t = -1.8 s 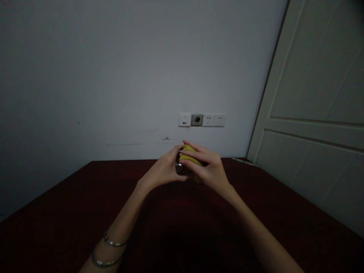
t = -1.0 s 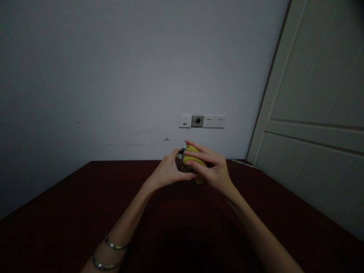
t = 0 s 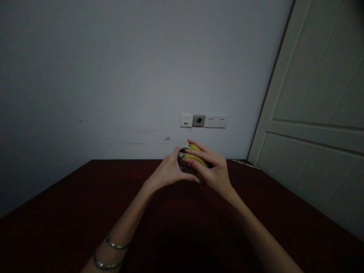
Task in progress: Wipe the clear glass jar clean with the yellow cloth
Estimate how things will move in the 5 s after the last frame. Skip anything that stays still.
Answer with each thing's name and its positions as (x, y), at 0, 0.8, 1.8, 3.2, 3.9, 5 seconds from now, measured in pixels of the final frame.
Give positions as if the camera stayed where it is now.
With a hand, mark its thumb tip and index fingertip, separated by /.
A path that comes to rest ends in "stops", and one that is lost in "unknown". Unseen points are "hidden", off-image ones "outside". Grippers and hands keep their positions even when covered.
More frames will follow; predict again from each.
yellow cloth: (196, 159) (198, 163) (191, 161) (202, 165) (198, 168) (194, 165)
left hand: (200, 181)/(190, 152) (198, 173)/(191, 155) (197, 179)/(188, 154) (193, 185)/(194, 158) (192, 184)/(187, 150) (190, 178)/(188, 149)
right hand: (189, 160)/(186, 151) (193, 155)/(191, 147) (188, 169)/(182, 162) (189, 171)/(192, 140) (187, 158)/(186, 145) (187, 160)/(181, 150)

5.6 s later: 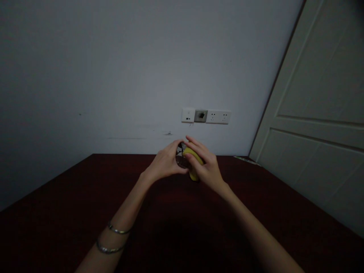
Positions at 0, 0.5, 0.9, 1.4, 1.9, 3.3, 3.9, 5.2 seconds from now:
yellow cloth: (194, 162) (187, 156) (201, 163) (200, 162) (197, 162) (203, 165) (198, 155) (196, 157)
left hand: (188, 169)/(187, 142) (186, 169)/(189, 145) (193, 174)/(192, 146) (196, 172)/(190, 148) (196, 169)/(191, 150) (197, 176)/(193, 149) (195, 158)/(193, 155) (194, 174)/(187, 144)
right hand: (187, 156)/(183, 142) (187, 160)/(180, 145) (196, 145)/(189, 138) (198, 146)/(191, 138) (193, 156)/(186, 145) (194, 148)/(189, 143) (184, 179)/(191, 133) (192, 152)/(191, 135)

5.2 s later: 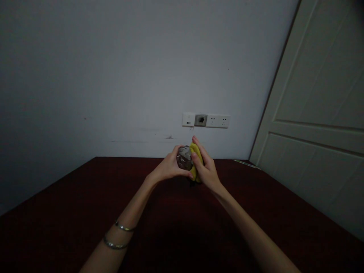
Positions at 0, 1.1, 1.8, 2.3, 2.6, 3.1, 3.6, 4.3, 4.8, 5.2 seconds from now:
left hand: (194, 177)/(187, 148) (193, 180)/(192, 149) (191, 173)/(190, 150) (190, 174)/(188, 151) (195, 177)/(190, 152) (196, 177)/(193, 153) (197, 171)/(191, 152) (191, 168)/(187, 148) (191, 170)/(186, 150) (195, 172)/(189, 152)
right hand: (192, 155)/(191, 139) (188, 162)/(183, 151) (185, 162)/(180, 151) (185, 163)/(180, 153) (191, 156)/(189, 148) (195, 152)/(192, 145) (194, 154)/(191, 146) (185, 163)/(180, 155) (185, 160)/(181, 152) (193, 151)/(189, 146)

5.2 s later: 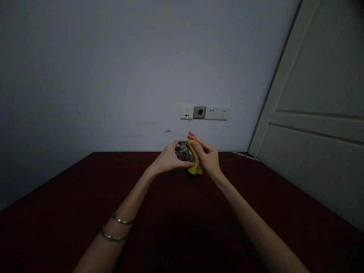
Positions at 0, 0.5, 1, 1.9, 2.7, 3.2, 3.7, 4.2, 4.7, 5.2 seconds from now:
clear glass jar: (184, 152) (179, 153) (178, 153) (181, 149) (181, 151) (182, 154) (182, 157) (181, 160) (180, 152) (182, 151)
yellow cloth: (195, 159) (190, 156) (190, 157) (192, 157) (195, 158) (195, 157) (191, 154) (191, 158) (190, 152) (194, 154)
left hand: (194, 165)/(188, 144) (188, 152)/(188, 154) (185, 161)/(189, 154) (189, 162)/(184, 142) (192, 167)/(186, 143) (193, 170)/(188, 144) unknown
right hand: (192, 143)/(188, 138) (178, 167)/(185, 135) (177, 167)/(183, 139) (191, 147)/(188, 133) (192, 148)/(186, 138) (187, 152)/(181, 142) (183, 156)/(175, 148) (184, 159)/(176, 151) (185, 160)/(177, 151) (188, 153)/(181, 144)

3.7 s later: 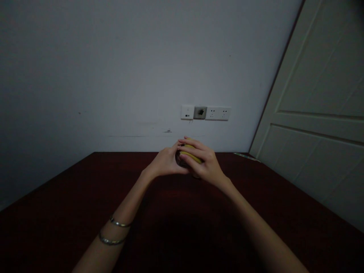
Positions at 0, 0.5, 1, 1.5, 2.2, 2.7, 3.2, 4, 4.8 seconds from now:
clear glass jar: (182, 158) (182, 160) (181, 152) (183, 152) (186, 151) (184, 149) (185, 149) (182, 150) (188, 155)
yellow cloth: (192, 155) (192, 158) (192, 152) (196, 154) (200, 157) (197, 152) (198, 154) (192, 157) (199, 160)
right hand: (184, 156)/(176, 148) (185, 159)/(177, 152) (186, 160)/(177, 152) (189, 153)/(182, 144) (199, 142)/(192, 134) (181, 166)/(192, 130) (186, 151)/(192, 133) (193, 147)/(187, 133) (194, 141)/(185, 139)

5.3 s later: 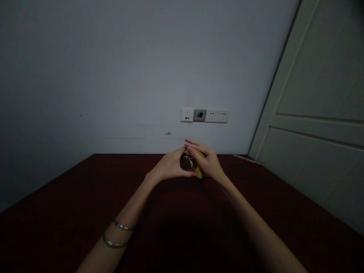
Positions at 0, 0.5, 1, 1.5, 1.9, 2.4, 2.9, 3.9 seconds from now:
clear glass jar: (188, 161) (188, 157) (187, 154) (185, 152) (184, 152) (181, 148) (184, 151) (185, 152)
yellow cloth: (199, 165) (199, 164) (199, 163) (197, 163) (198, 161) (194, 156) (195, 156) (195, 162)
left hand: (196, 175)/(193, 152) (198, 170)/(193, 148) (199, 167)/(192, 147) (197, 165)/(190, 144) (197, 166)/(190, 146) (190, 151)/(188, 144) (193, 155)/(191, 145) (193, 164)/(187, 145)
right hand: (189, 150)/(182, 145) (192, 149)/(185, 143) (193, 149)/(187, 142) (194, 150)/(190, 142) (196, 146)/(191, 140) (183, 172)/(189, 135) (183, 165)/(190, 136) (184, 151)/(184, 149)

